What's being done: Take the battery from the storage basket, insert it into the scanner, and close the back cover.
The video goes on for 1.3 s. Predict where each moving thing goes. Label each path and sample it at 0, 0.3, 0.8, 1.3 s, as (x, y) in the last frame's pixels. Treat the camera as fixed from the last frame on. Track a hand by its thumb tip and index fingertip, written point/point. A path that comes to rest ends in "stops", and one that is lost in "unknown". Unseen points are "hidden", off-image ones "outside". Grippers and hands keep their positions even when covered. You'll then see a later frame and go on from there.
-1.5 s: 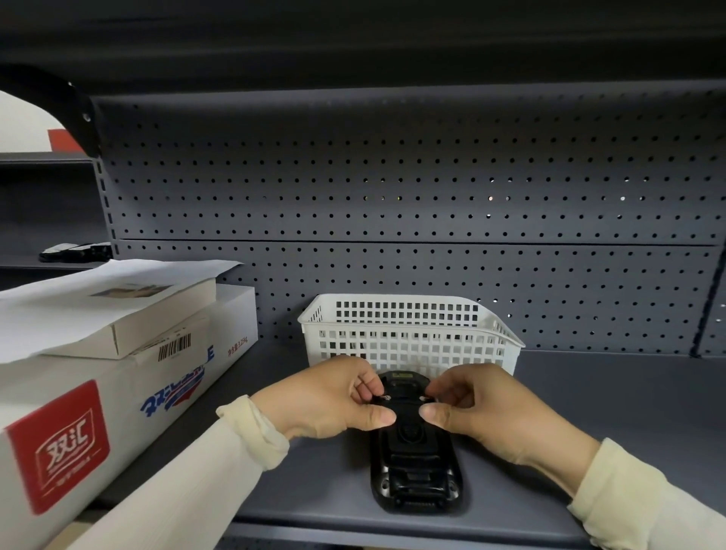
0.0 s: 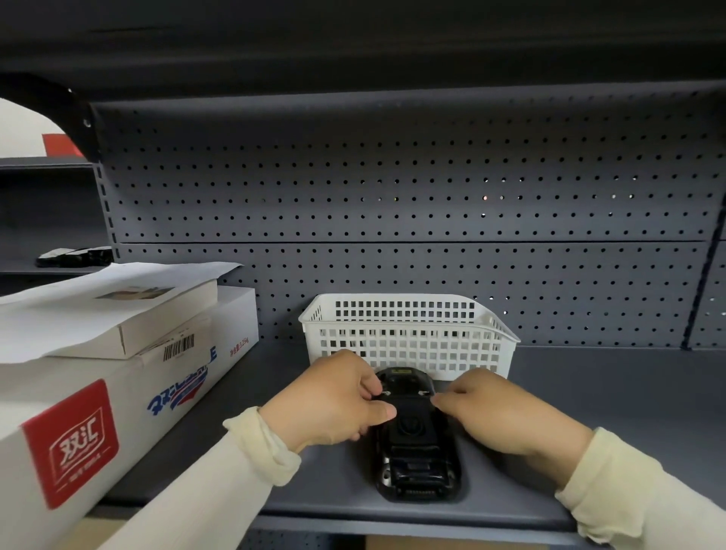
black handheld scanner: (414, 434) (411, 430) (385, 418) (380, 412)
left hand: (398, 402)/(387, 386) (424, 384)/(367, 408) (419, 383)/(387, 396) (363, 381)/(383, 398)
right hand: (432, 396)/(467, 414) (437, 390)/(423, 410) (432, 352)/(405, 371) (422, 387)/(408, 392)

